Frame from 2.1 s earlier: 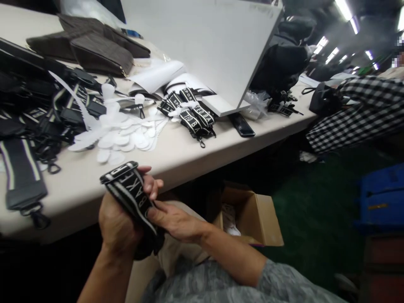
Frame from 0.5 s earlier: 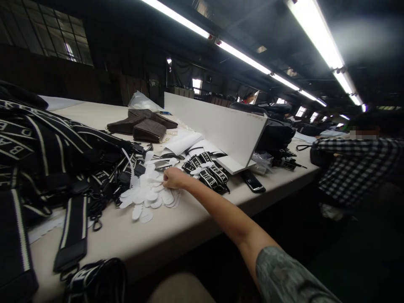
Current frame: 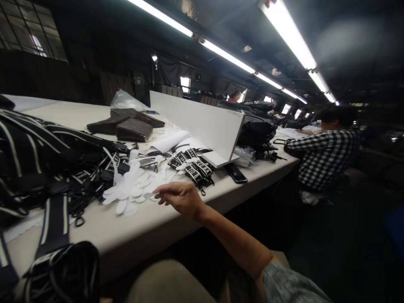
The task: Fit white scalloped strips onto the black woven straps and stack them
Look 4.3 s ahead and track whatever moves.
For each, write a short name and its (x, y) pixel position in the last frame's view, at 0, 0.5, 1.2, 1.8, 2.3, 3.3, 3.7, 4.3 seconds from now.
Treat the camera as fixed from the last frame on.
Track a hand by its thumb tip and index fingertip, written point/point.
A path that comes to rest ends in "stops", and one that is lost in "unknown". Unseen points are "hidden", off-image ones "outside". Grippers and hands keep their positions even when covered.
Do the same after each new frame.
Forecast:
black woven strap with white lettering: hidden (173, 285) (165, 299) outside outside outside outside (181, 299)
white scalloped strip: (149, 194) (151, 271) outside outside outside outside outside outside
right hand: (156, 194)/(150, 192) (165, 278)/(166, 261) outside outside outside/(158, 299) outside (164, 302)/outside outside

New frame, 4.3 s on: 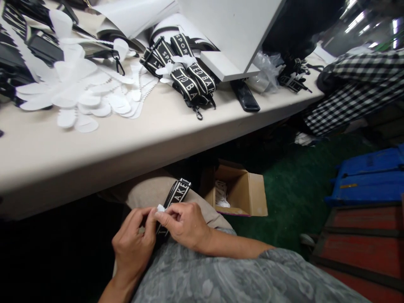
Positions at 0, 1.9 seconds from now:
black woven strap with white lettering: (172, 206) (193, 70)
white scalloped strip: (160, 209) (177, 48)
right hand: (156, 214)/(162, 221) (100, 118)/(84, 116)

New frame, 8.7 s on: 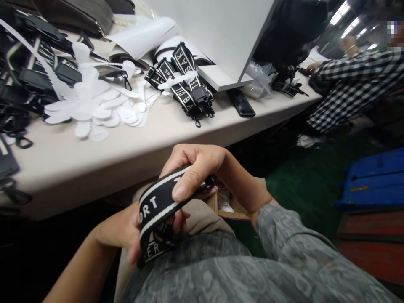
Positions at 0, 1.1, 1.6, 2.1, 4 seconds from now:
black woven strap with white lettering: (165, 206) (108, 210) (128, 223) (156, 215) hidden
left hand: (132, 244)/(168, 217) (106, 177)/(98, 163) unknown
right hand: (172, 207)/(179, 212) (137, 232)/(138, 190) (120, 251)/(120, 241) (138, 215)/(145, 215) (123, 99)/(125, 97)

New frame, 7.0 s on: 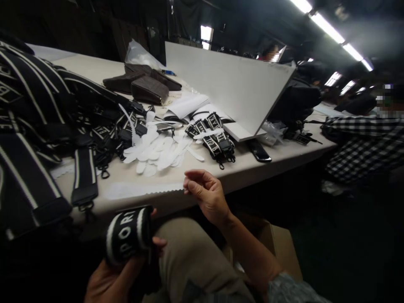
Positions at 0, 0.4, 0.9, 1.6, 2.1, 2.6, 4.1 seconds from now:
black woven strap with white lettering: (129, 236) (169, 238) (178, 263) (189, 262) (195, 261) (188, 270) (190, 264)
white scalloped strip: (145, 189) (174, 229) (175, 254) (186, 274) (184, 277) (178, 260) (176, 258)
left hand: (144, 240)/(150, 230) (170, 249)/(165, 240) (186, 269)/(179, 269) (191, 271)/(187, 269) (188, 278)/(194, 262) (177, 257)/(172, 258) (176, 274)/(179, 270)
right hand: (188, 183)/(186, 174) (185, 241)/(180, 232) (197, 252)/(190, 245) (194, 285)/(190, 278) (192, 279)/(184, 279) (178, 262)/(179, 259) (177, 258)/(180, 260)

